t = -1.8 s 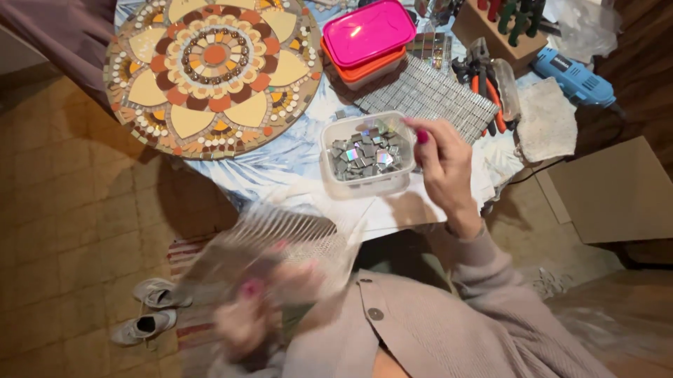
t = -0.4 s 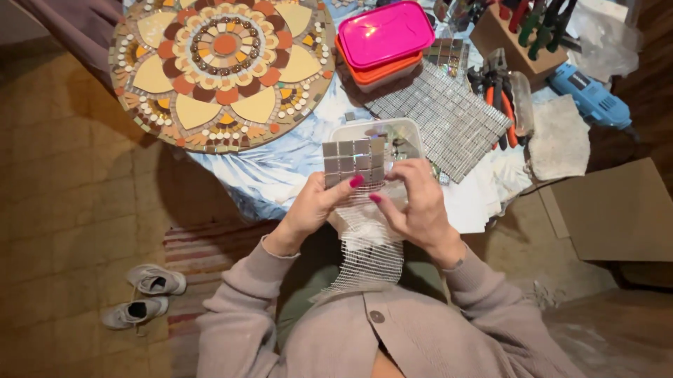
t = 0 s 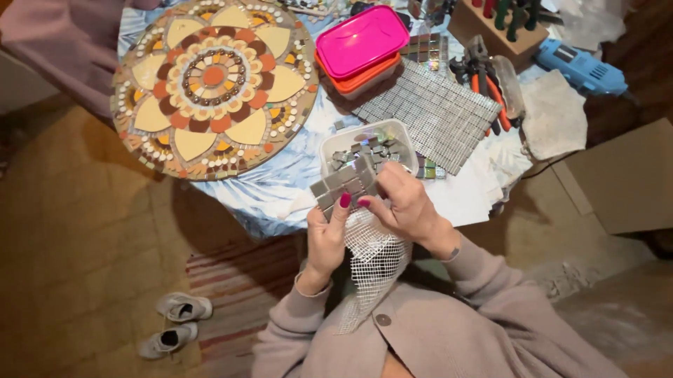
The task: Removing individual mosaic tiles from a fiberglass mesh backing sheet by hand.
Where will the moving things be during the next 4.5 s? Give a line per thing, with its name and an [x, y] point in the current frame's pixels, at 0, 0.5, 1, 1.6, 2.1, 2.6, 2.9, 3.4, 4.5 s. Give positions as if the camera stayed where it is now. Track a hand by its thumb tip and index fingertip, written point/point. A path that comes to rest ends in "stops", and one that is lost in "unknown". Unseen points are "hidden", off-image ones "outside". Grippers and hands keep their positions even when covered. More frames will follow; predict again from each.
mesh sheet with gray mosaic tiles: [366, 226] [368, 232] [359, 230] [355, 252] [357, 253] [353, 250] [346, 243] [351, 274] [281, 251]
left hand: [347, 200]/[358, 187] [343, 200]/[357, 193] [337, 196]/[342, 176] [337, 207]/[350, 196] [336, 207]/[352, 198] [320, 200]/[336, 194] [309, 200]/[323, 191] [328, 240]/[343, 226] [272, 246]/[283, 229]
right hand: [357, 199]/[383, 197] [393, 170]/[387, 200] [390, 166]/[372, 172] [355, 217]/[370, 204] [363, 213]/[366, 205] [372, 192]/[368, 213] [359, 186]/[361, 201] [380, 149]/[382, 175] [337, 254]/[329, 251]

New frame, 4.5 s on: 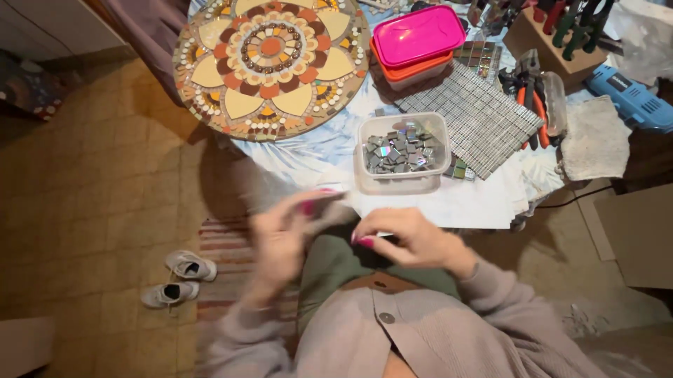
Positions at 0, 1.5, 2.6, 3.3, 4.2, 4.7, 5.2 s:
mesh sheet with gray mosaic tiles: [321, 210] [347, 201] [396, 182] [391, 200] [380, 193] [391, 192] [377, 191]
left hand: [314, 204]/[325, 191] [320, 166]/[339, 156] [394, 169]/[394, 144] [378, 159]/[390, 157] [395, 180]/[381, 131] [398, 190]/[395, 135] [398, 178]/[384, 127]
right hand: [368, 228]/[361, 224] [440, 137]/[427, 167] [406, 174]/[398, 175] [414, 164]/[401, 175] [400, 172]/[402, 158] [411, 148]/[413, 172] [417, 137]/[414, 120]

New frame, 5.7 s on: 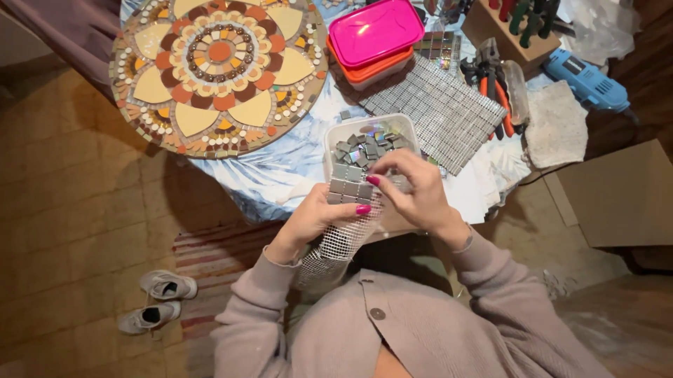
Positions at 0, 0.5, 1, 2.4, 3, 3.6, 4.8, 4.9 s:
mesh sheet with gray mosaic tiles: [345, 218] [340, 227] [347, 229] [335, 252] [362, 231] [362, 241] [363, 239] [365, 236]
left hand: [361, 210]/[366, 197] [365, 210]/[372, 207] [371, 210]/[376, 210] [318, 234]/[326, 229] [357, 206]/[362, 194] [357, 220]/[362, 223] [341, 205]/[362, 216] [350, 207]/[365, 218]
right hand: [371, 179]/[374, 174] [367, 200]/[367, 190] [380, 174]/[388, 202] [426, 164]/[427, 184] [399, 145]/[401, 136] [374, 223]/[383, 197] [402, 148]/[412, 183] [397, 147]/[400, 181]

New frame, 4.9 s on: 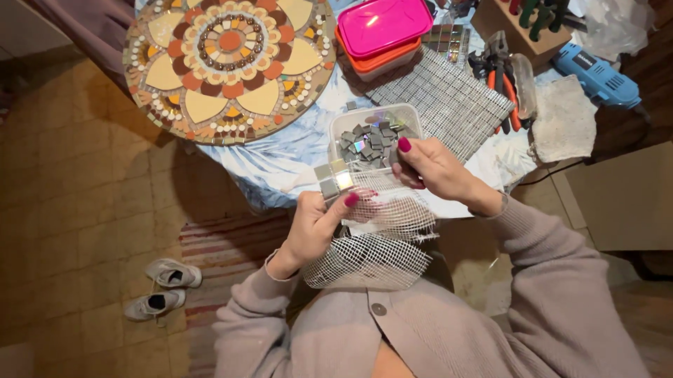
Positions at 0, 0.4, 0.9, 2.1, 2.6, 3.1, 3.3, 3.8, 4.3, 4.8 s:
mesh sheet with gray mosaic tiles: [368, 226] [366, 219] [374, 193] [371, 249] [400, 229] [342, 220] [339, 212] [332, 232] [369, 256] [355, 248]
left hand: [354, 197]/[369, 209] [363, 184]/[363, 194] [389, 184]/[354, 154] [526, 37]/[566, 27] [488, 35]/[508, 16] [347, 192]/[350, 190] [336, 179]/[337, 180] [336, 216]/[336, 216] [354, 254]/[346, 256] [351, 246]/[352, 243]
right hand: [403, 141]/[405, 175] [377, 144]/[365, 127] [346, 145]/[351, 137] [370, 259]/[368, 248] [397, 225]/[391, 199] [341, 167]/[333, 141] [345, 161]/[344, 144] [338, 203]/[355, 179] [376, 219]/[382, 218] [372, 224]/[388, 210]

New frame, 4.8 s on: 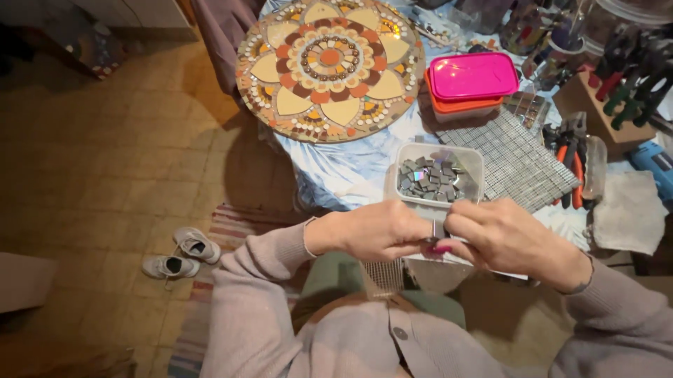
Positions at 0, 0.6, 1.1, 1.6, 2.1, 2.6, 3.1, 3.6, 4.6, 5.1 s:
mesh sheet with gray mosaic tiles: [423, 257] [440, 281] [436, 274] [429, 248] [405, 243] [412, 268] [420, 292] [418, 287] [393, 246] [415, 224]
left hand: [423, 253]/[425, 250] [430, 269]/[426, 277] [410, 243]/[429, 249] [421, 228]/[427, 228] [415, 231]/[422, 229] [420, 257]/[419, 257] [419, 281]/[417, 287] [419, 273]/[425, 276] [423, 227]/[427, 230] [408, 192]/[425, 200]
right hand: [442, 242]/[462, 234] [463, 246]/[462, 268] [466, 196]/[448, 217] [449, 178]/[439, 165] [417, 223]/[438, 215] [420, 253]/[439, 245] [438, 272]/[441, 276] [436, 284]/[443, 267] [435, 220]/[447, 207] [412, 203]/[428, 208]

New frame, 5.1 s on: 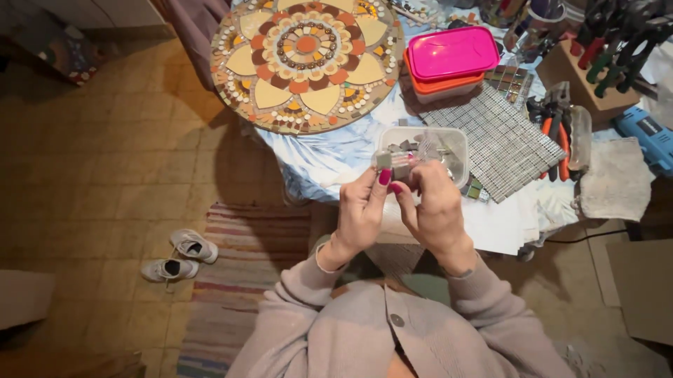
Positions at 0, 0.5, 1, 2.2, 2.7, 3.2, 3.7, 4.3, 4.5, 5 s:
mesh sheet with gray mosaic tiles: [395, 205] [398, 217] [391, 199] [395, 213] [390, 235] [383, 240] [386, 234] [401, 247] [400, 249] [398, 270]
left hand: [384, 173]/[404, 179] [386, 182]/[404, 198] [373, 167]/[396, 177] [383, 191]/[382, 212] [386, 205]/[394, 229] [367, 191]/[385, 204] [371, 188]/[386, 204] [408, 222]/[408, 216] [407, 211]/[407, 212] [408, 248]/[411, 253]
right hand: [390, 184]/[408, 187] [396, 190]/[400, 182] [422, 169]/[411, 194] [403, 185]/[434, 162] [397, 210]/[394, 225] [404, 198]/[401, 231] [441, 157]/[436, 150] [414, 212]/[426, 212] [420, 197]/[429, 199] [420, 234]/[424, 236]

